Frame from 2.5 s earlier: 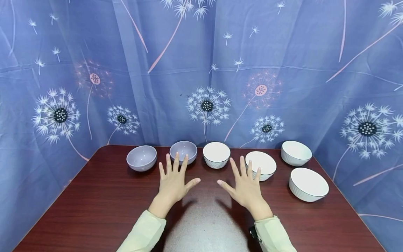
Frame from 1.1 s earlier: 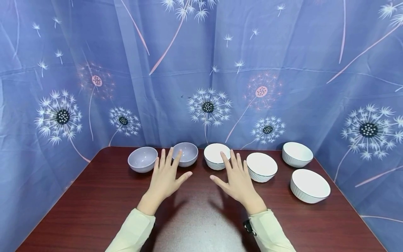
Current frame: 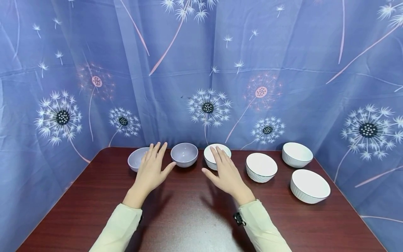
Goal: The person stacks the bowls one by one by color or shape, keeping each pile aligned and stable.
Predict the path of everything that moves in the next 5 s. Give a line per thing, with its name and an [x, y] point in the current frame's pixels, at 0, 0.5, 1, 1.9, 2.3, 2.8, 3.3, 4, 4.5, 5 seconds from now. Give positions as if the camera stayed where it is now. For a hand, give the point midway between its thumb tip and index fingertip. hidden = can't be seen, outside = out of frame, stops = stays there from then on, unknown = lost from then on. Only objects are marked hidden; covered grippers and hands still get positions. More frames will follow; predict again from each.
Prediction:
left hand: [172, 153] [162, 152] [150, 150] [138, 147] [132, 147] [128, 149] [128, 154] [130, 160] stops
right hand: [209, 158] [205, 155] [200, 152] [196, 150] [194, 150] [194, 149] [193, 151] stops

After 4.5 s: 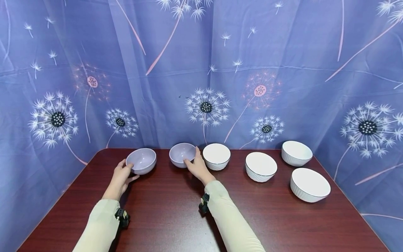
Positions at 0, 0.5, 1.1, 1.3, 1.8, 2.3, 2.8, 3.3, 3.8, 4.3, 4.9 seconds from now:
purple bowl: [183, 155] [183, 155] [183, 155] [183, 155] [184, 155] [182, 156] [180, 158] [178, 160] [176, 164] [176, 169] [176, 178]
right hand: [193, 153] [193, 153] [195, 153] [195, 153] [196, 153] [195, 153] [193, 154] [191, 157] [190, 159] [190, 164] [191, 172]

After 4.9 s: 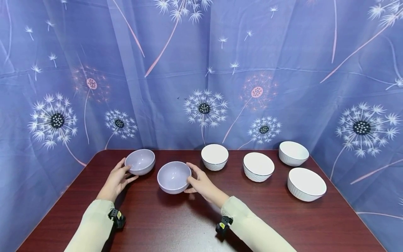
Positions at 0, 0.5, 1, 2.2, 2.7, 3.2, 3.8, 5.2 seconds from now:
purple bowl: [140, 162] [140, 162] hidden [139, 163] [139, 161] [144, 158] [153, 158] [169, 174]
purple bowl: [174, 178] [174, 184] [175, 186] [175, 186] stops
right hand: [189, 172] [188, 178] [190, 180] [190, 181] [188, 181] stops

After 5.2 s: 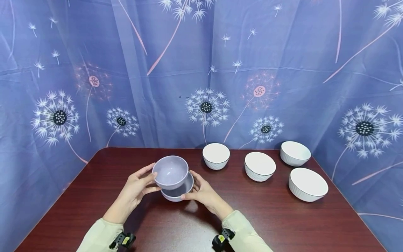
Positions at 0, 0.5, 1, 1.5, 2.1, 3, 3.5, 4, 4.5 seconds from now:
purple bowl: [171, 173] [172, 175] [174, 178] stops
left hand: [157, 169] [159, 170] [161, 172] [162, 172] [163, 173] [163, 174] [163, 171] [169, 162] [192, 153]
right hand: [188, 183] [188, 183] [188, 183] [188, 183] [188, 183] [188, 183] [192, 185] [204, 178] [224, 168]

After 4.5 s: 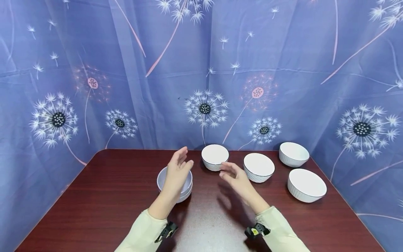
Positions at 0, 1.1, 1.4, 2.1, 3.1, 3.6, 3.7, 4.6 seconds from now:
left hand: [191, 154] [211, 151] [207, 154] [207, 158] [207, 159] [207, 159] [207, 159] [212, 162]
right hand: [223, 169] [272, 159] [275, 162] [271, 168] stops

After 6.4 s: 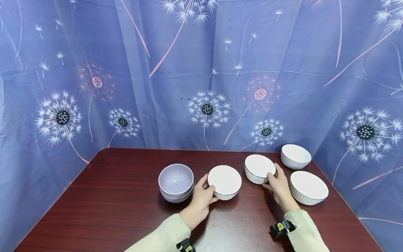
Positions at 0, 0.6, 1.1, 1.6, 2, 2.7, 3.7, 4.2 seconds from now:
small white bowl with dark rim: [260, 169] [260, 169] [260, 169] [260, 169] [260, 169] [258, 169] [247, 165] [239, 166]
right hand: [276, 170] [275, 170] [275, 170] [276, 170] [276, 170] [274, 169] [263, 164] [255, 163]

